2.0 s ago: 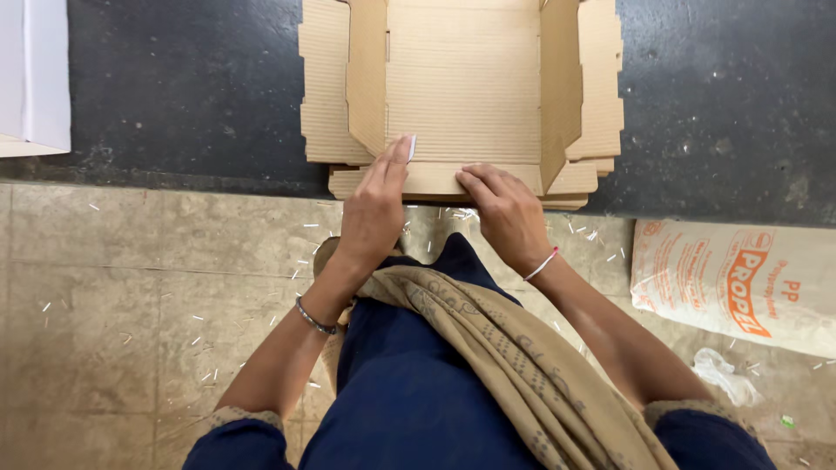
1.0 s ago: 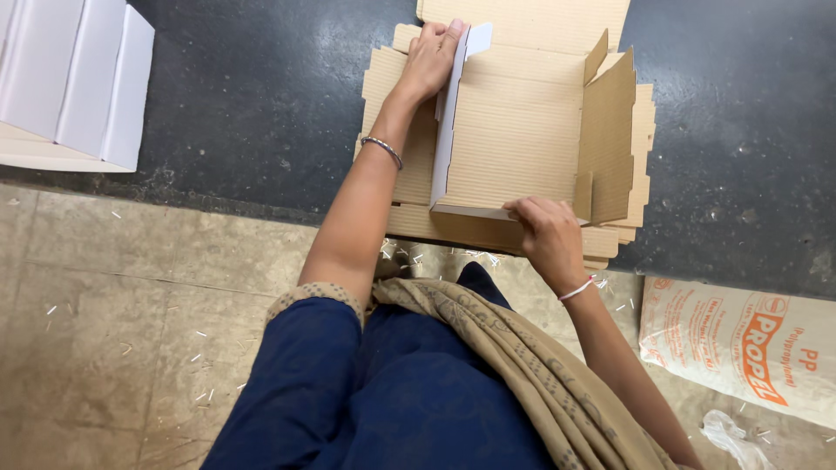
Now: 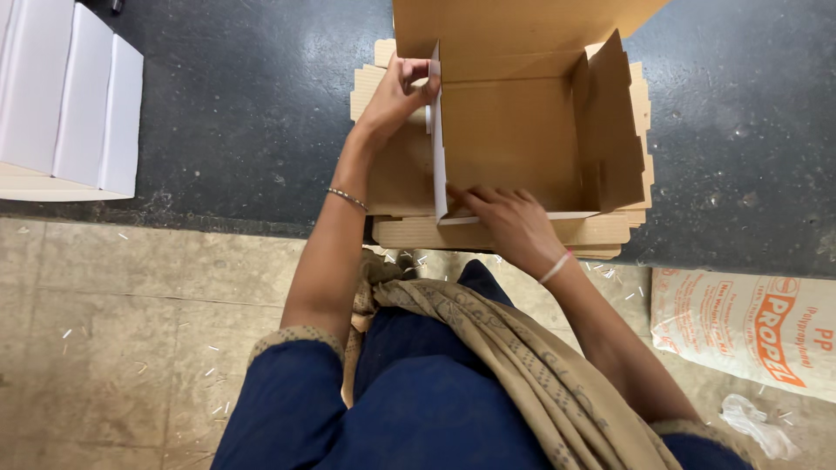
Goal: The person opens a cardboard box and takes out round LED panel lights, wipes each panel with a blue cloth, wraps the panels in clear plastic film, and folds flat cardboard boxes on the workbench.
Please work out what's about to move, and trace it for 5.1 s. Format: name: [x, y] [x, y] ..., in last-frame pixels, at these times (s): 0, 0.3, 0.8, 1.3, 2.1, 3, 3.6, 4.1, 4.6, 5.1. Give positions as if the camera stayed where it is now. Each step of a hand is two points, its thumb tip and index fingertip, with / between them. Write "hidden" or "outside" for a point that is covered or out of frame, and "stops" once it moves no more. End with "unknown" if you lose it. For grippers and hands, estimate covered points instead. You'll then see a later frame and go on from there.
white and brown cardboard box: [515, 133] [522, 134] [515, 139] [552, 111] [547, 112] [493, 120] [488, 116] [475, 106] stops
left hand: [441, 80]/[425, 63] [464, 93]/[433, 61] [443, 112]/[417, 61] [486, 194]/[492, 147] [497, 188]/[479, 168] [438, 162]/[444, 166] [546, 213]/[518, 198] [505, 182]/[492, 164] [522, 198]/[509, 174] [512, 186]/[501, 189]
right hand: [496, 222]/[456, 188] [487, 222]/[481, 214] [457, 201]/[476, 172] [498, 201]/[512, 176] [505, 195]/[522, 197] [598, 184]/[600, 176] [601, 153]/[569, 143] [578, 131]/[555, 131] [579, 146]/[547, 129] [534, 175]/[534, 149]

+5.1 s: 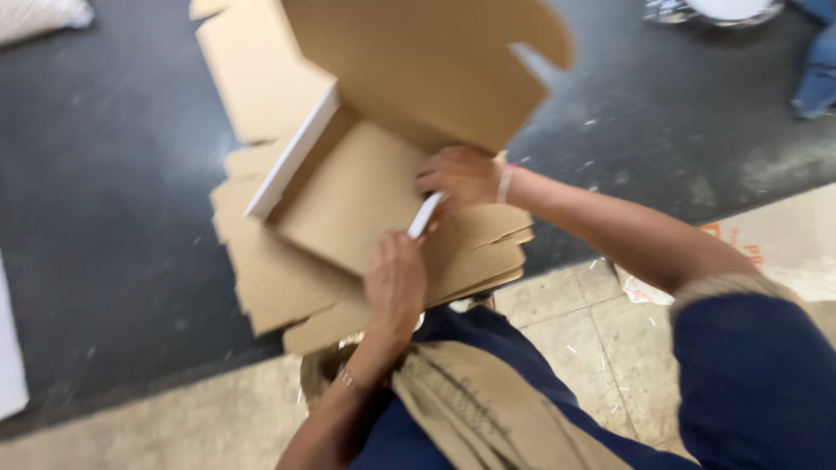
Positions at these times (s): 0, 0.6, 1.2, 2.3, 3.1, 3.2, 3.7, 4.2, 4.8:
white and brown cardboard box: [359, 176] [377, 179] [379, 178] [372, 147] [394, 191] [395, 191] [392, 184] [356, 104] [349, 94]
plastic-wrapped round LED panel: [725, 8] [725, 8] hidden [392, 183] hidden hidden hidden hidden hidden
left hand: [415, 240]/[407, 245] [466, 192]/[443, 201] [448, 223]/[446, 215] [235, 107]/[194, 99] [326, 243]/[328, 212] [358, 288]/[332, 223] [344, 268]/[306, 212] [254, 96]/[221, 86] [201, 27]/[200, 47]
right hand: [434, 219]/[425, 195] [550, 60]/[553, 27] unknown

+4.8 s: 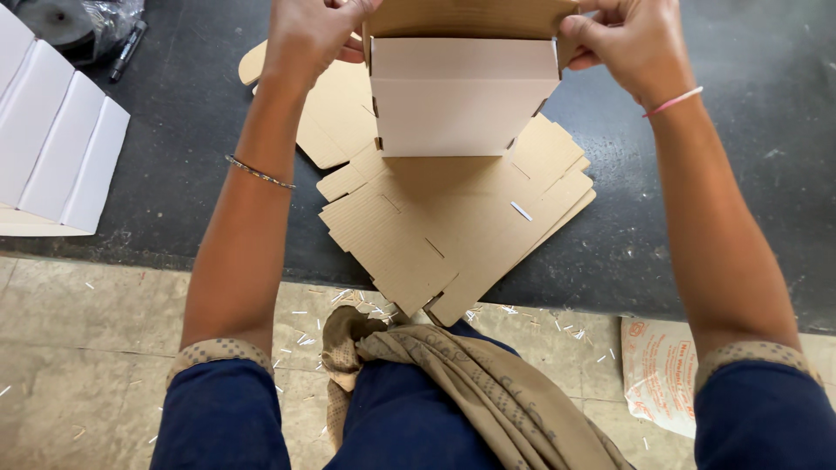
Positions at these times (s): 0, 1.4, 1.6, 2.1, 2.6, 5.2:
white and brown cardboard box: [457, 89] [468, 89] [467, 93] [464, 98] [441, 99] outside
left hand: outside/[364, 13] [380, 76]/[381, 61] [376, 97]/[354, 76] [260, 176]/[238, 168] [364, 128]/[363, 127] outside
right hand: [570, 21]/[565, 12] [543, 95]/[556, 58] [542, 87]/[555, 54] [542, 81]/[552, 52] [546, 104]/[554, 90] outside

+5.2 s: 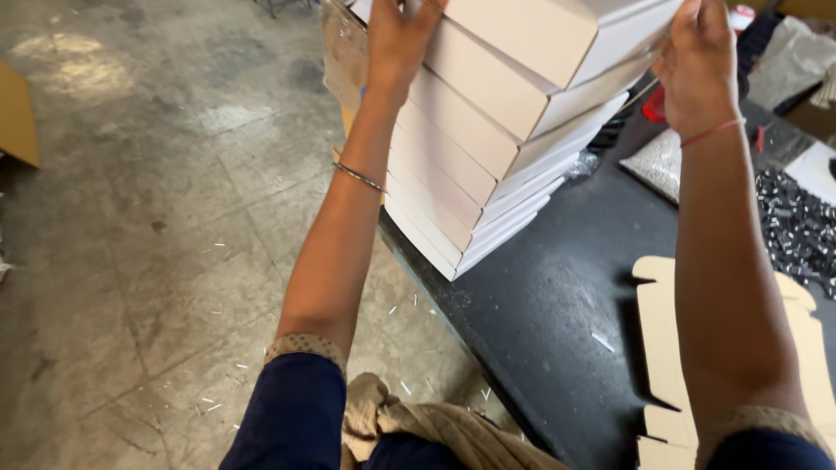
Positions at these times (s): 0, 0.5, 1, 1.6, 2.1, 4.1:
stack of flat cardboard blanks: [679, 379] [679, 379] [793, 469] outside outside [812, 418]

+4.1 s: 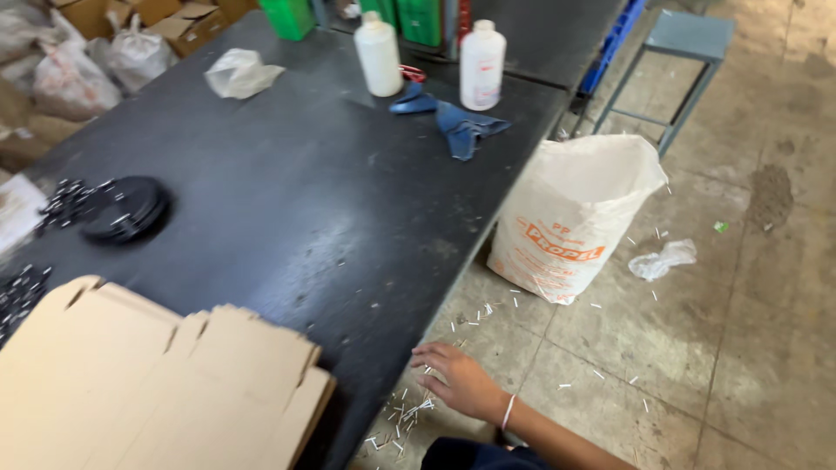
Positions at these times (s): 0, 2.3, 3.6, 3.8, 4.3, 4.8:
right hand: [421, 381]/[417, 365] [443, 160]/[437, 134] stops

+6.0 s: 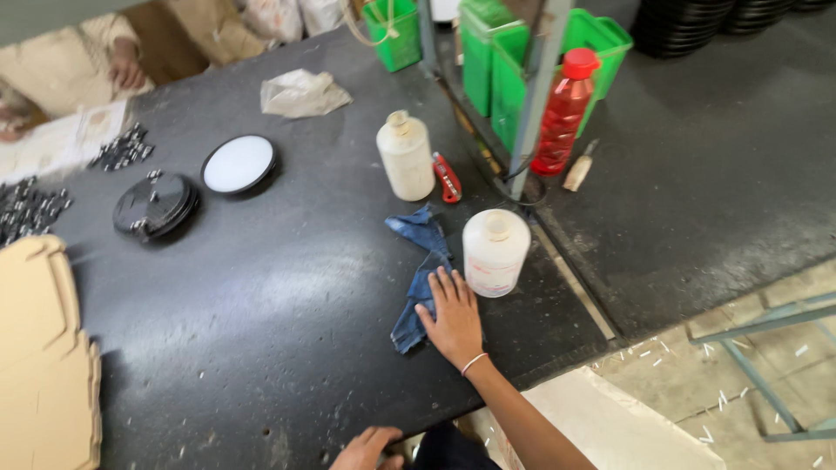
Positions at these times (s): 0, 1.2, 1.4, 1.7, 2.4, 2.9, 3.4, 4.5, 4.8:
round LED panel with ribbed black back: [154, 202] [110, 207] [123, 216] [172, 268] [257, 357] [212, 397] [195, 394] [186, 386] [186, 386]
round LED panel with white face: hidden [137, 226] [153, 235] [230, 283] [291, 329] stops
blue cloth: [417, 304] [417, 304] [417, 304] [417, 304] [431, 317] [495, 253] [494, 270] [554, 305] [540, 244]
white plastic bottle with red print: [495, 252] [495, 252] [495, 252] [495, 252] [495, 252] [481, 251] [482, 254] [516, 248] [507, 241]
left hand: [400, 458]/[398, 429] [159, 204]/[109, 219] [166, 211]/[119, 221] [211, 279]/[180, 263] [256, 394]/[242, 379] [208, 407]/[183, 404] [177, 444]/[150, 457] unknown
right hand: [420, 306]/[435, 274] [450, 304]/[460, 279] [445, 303]/[453, 277] [442, 301]/[452, 275] [443, 284]/[429, 271] [506, 225]/[494, 207] [478, 232]/[483, 215] [564, 272]/[532, 276] [565, 191]/[575, 193]

